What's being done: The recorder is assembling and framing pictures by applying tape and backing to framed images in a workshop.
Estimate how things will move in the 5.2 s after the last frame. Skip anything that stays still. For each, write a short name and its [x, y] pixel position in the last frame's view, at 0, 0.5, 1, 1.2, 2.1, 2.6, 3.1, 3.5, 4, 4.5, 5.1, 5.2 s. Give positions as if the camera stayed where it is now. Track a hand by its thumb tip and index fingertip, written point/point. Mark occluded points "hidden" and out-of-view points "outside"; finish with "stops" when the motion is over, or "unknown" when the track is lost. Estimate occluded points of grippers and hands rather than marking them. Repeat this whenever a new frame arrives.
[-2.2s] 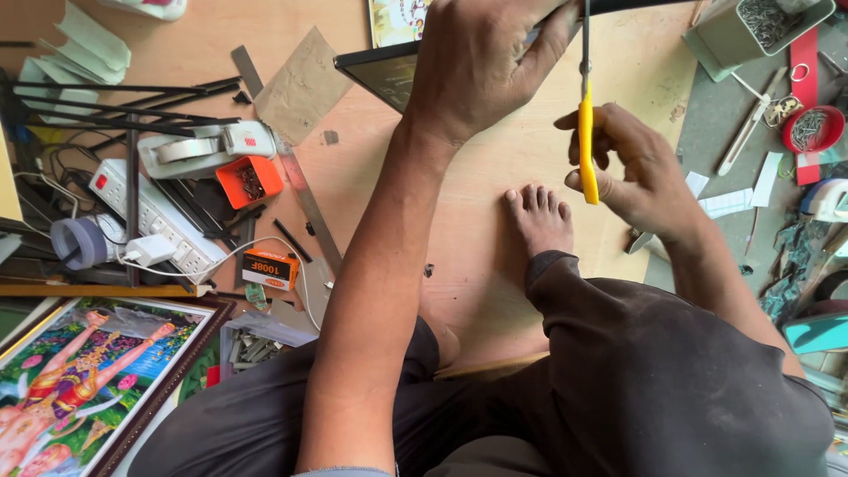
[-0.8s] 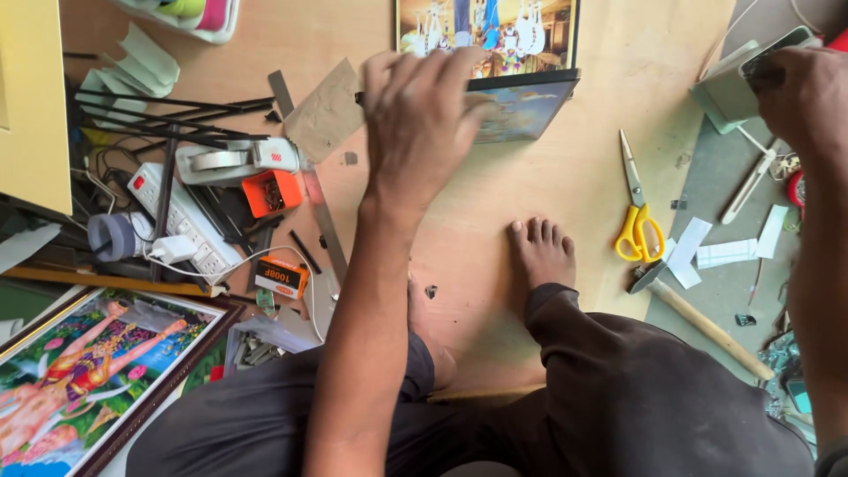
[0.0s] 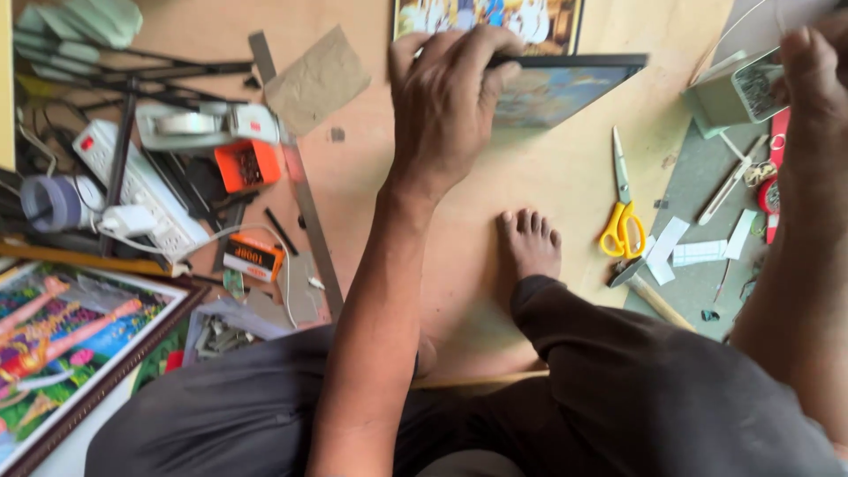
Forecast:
wooden-handled hammer: [652, 297] [652, 297] [652, 297] [652, 297] hidden hidden [685, 312] [686, 256] [645, 118] [715, 114] [610, 94] [645, 93]
picture board with blue landscape print: [543, 87] [532, 91] [522, 90] [525, 90] [549, 119] [545, 125] [570, 92] [570, 107] [555, 108] [556, 97] [555, 101] [546, 108]
left hand: [522, 68]/[513, 38] [535, 72]/[520, 51] [532, 67]/[523, 51] [533, 74]/[523, 58] [529, 95]/[514, 84] [524, 84]/[493, 76] [544, 83]/[539, 67] [552, 87]/[545, 73] [542, 86]/[532, 70] [535, 87]/[529, 76] [522, 78]/[527, 66] [520, 82]/[530, 67]
right hand: [790, 48]/[778, 43] [568, 63]/[574, 58] [538, 56]/[538, 55] [535, 62]/[525, 58] unknown

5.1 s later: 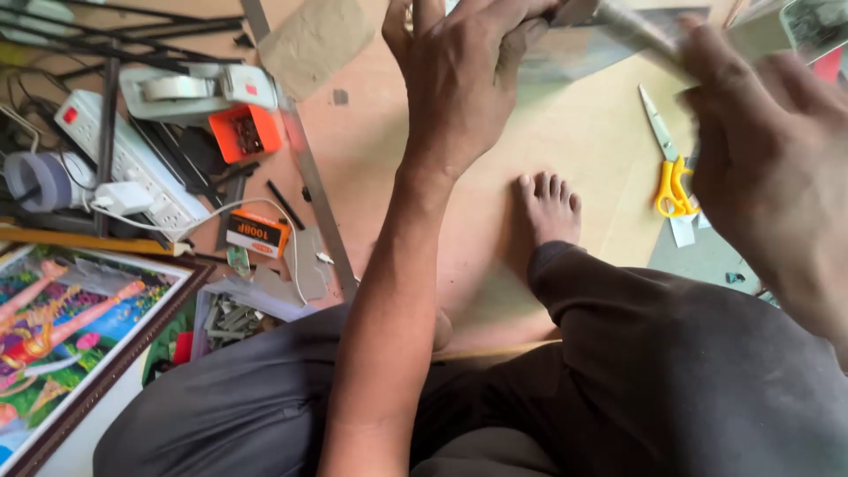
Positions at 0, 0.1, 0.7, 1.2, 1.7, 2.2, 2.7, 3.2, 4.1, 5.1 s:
wooden-handled hammer: [643, 33] [686, 27] [706, 191] [649, 235] stops
picture board with blue landscape print: [576, 46] [566, 56] [644, 19] [539, 37] [479, 79] [491, 89] [497, 95] [551, 68] [507, 88] [454, 95]
long black edging strip: hidden hidden hidden hidden hidden outside [752, 12] [655, 25] [792, 57] outside
left hand: [537, 20]/[542, 5] [534, 25]/[546, 5] outside outside/[443, 4] [337, 69]/[345, 86] [357, 85]/[363, 95] [385, 84]/[406, 78] [352, 88]/[373, 17] [371, 66]/[395, 53] [295, 82]/[275, 75]
right hand: [727, 95]/[723, 28] [693, 94]/[679, 33] [708, 221]/[726, 207] [541, 215]/[530, 192] [517, 223]/[508, 203] [661, 20]/[646, 6] [582, 51]/[579, 41] [445, 91]/[421, 77] [499, 84]/[467, 60] [580, 79]/[572, 62]

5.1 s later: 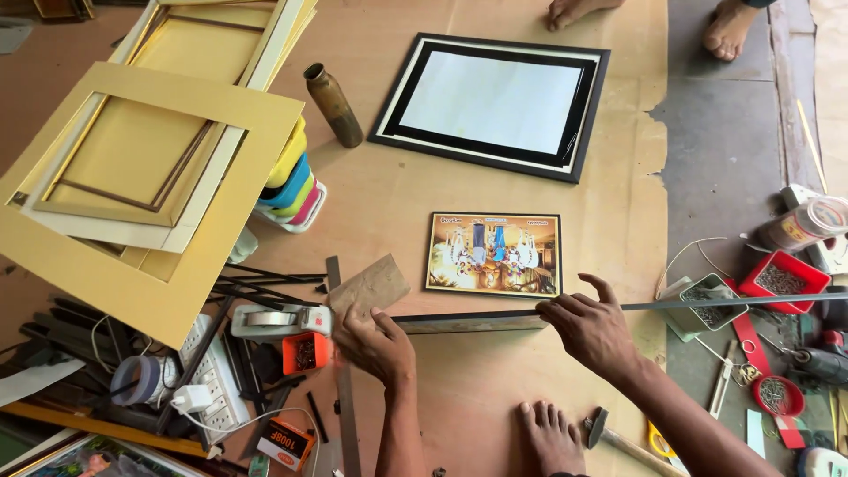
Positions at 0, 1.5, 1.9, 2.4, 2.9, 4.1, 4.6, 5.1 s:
yellow-handled scissors: [659, 440] [659, 440] [659, 440] [682, 402] [606, 372] [727, 248] [786, 127] outside
picture board with blue landscape print: [470, 322] [501, 298] [499, 301] [483, 304] [484, 299] [465, 314] stops
long black edging strip: [676, 303] [671, 278] [652, 276] [657, 279] [608, 276] [782, 231] stops
left hand: [378, 308]/[367, 304] [586, 288]/[594, 276] [581, 289]/[589, 276] [581, 291]/[581, 282] [576, 285]/[575, 276] [564, 304]/[564, 294] stops
right hand: [547, 318]/[541, 309] [667, 469]/[678, 445] [704, 448]/[712, 437] [684, 438]/[693, 429] [599, 410]/[596, 397] [730, 282]/[752, 259] unknown

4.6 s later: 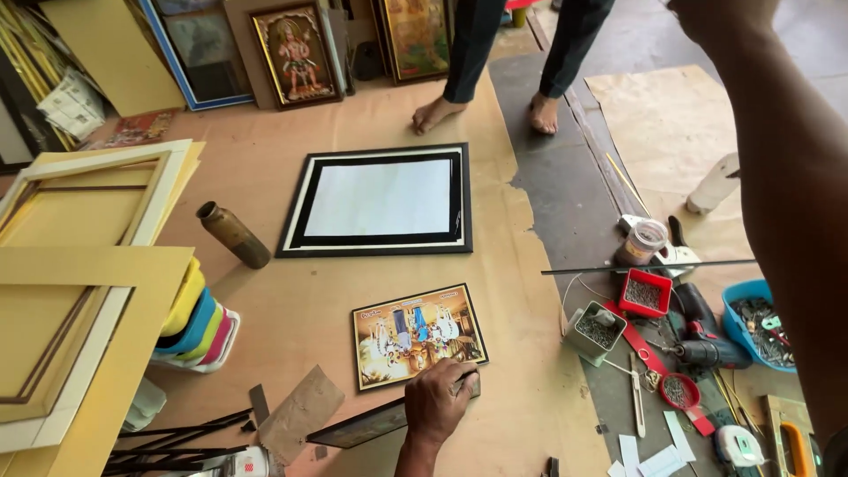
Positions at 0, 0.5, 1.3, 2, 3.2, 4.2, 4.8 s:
yellow-handled scissors: [606, 171] [612, 30] [597, 431] stops
picture board with blue landscape print: [378, 423] [383, 424] [406, 408] [437, 380] [457, 373] [435, 376] [440, 379]
left hand: [476, 377]/[472, 368] [479, 378]/[475, 370] [469, 343]/[471, 319] [402, 398]/[393, 378] [439, 372]/[431, 365] [435, 367]/[426, 358] [438, 366]/[430, 364]

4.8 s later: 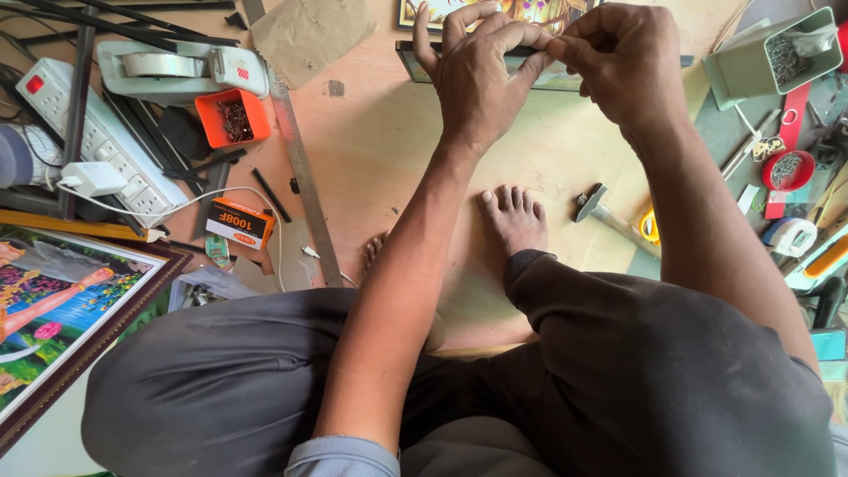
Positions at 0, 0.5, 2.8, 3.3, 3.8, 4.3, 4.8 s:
wooden-handled hammer: [616, 223] [616, 223] [706, 92] [659, 57] [594, 202] stops
picture board with blue landscape print: [550, 73] [555, 70] [579, 60] [577, 55] [514, 61] outside [604, 39]
left hand: [558, 50]/[545, 43] [560, 48]/[545, 40] [542, 48]/[548, 36] [554, 49]/[559, 33] [622, 48]/[629, 44] outside outside
right hand: [551, 38]/[564, 42] [554, 44]/[580, 57] [689, 143]/[701, 103] [680, 150]/[697, 117] [664, 180]/[674, 175] outside [837, 27]/outside

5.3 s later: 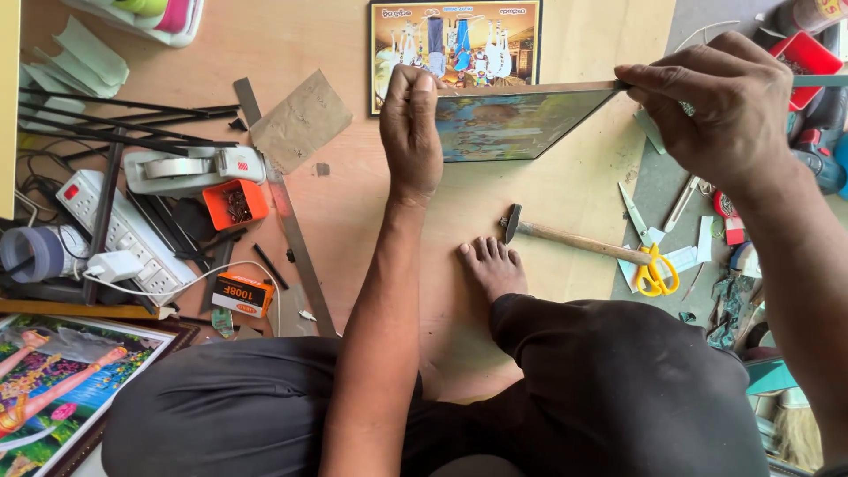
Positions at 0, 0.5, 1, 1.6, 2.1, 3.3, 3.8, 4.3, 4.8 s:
yellow-handled scissors: [647, 248] [647, 248] [647, 248] [647, 248] [647, 248] [682, 263] [635, 197] [657, 170] [643, 232]
picture board with blue landscape print: [510, 122] [473, 121] [564, 110] [525, 130] [470, 130] [502, 120] [490, 124] [476, 125] [494, 128]
long black edging strip: [808, 81] [747, 48] [711, 72] [681, 109] [696, 108] [760, 88] [775, 100] hidden hidden
left hand: [422, 78]/[436, 94] [418, 78]/[433, 37] [414, 77]/[426, 24] [429, 71]/[393, 23] [624, 102]/[643, 70] [650, 90]/[652, 75] [659, 84]/[655, 72] [639, 91]/[636, 77] [627, 83]/[627, 70]
right hand: [636, 88]/[628, 75] [482, 98]/[471, 87] [449, 109]/[433, 87] [630, 92]/[620, 83] [655, 122]/[663, 103] [671, 299]/[684, 290] [614, 246]/[611, 209] [619, 206]/[624, 194] [661, 195]/[665, 190]

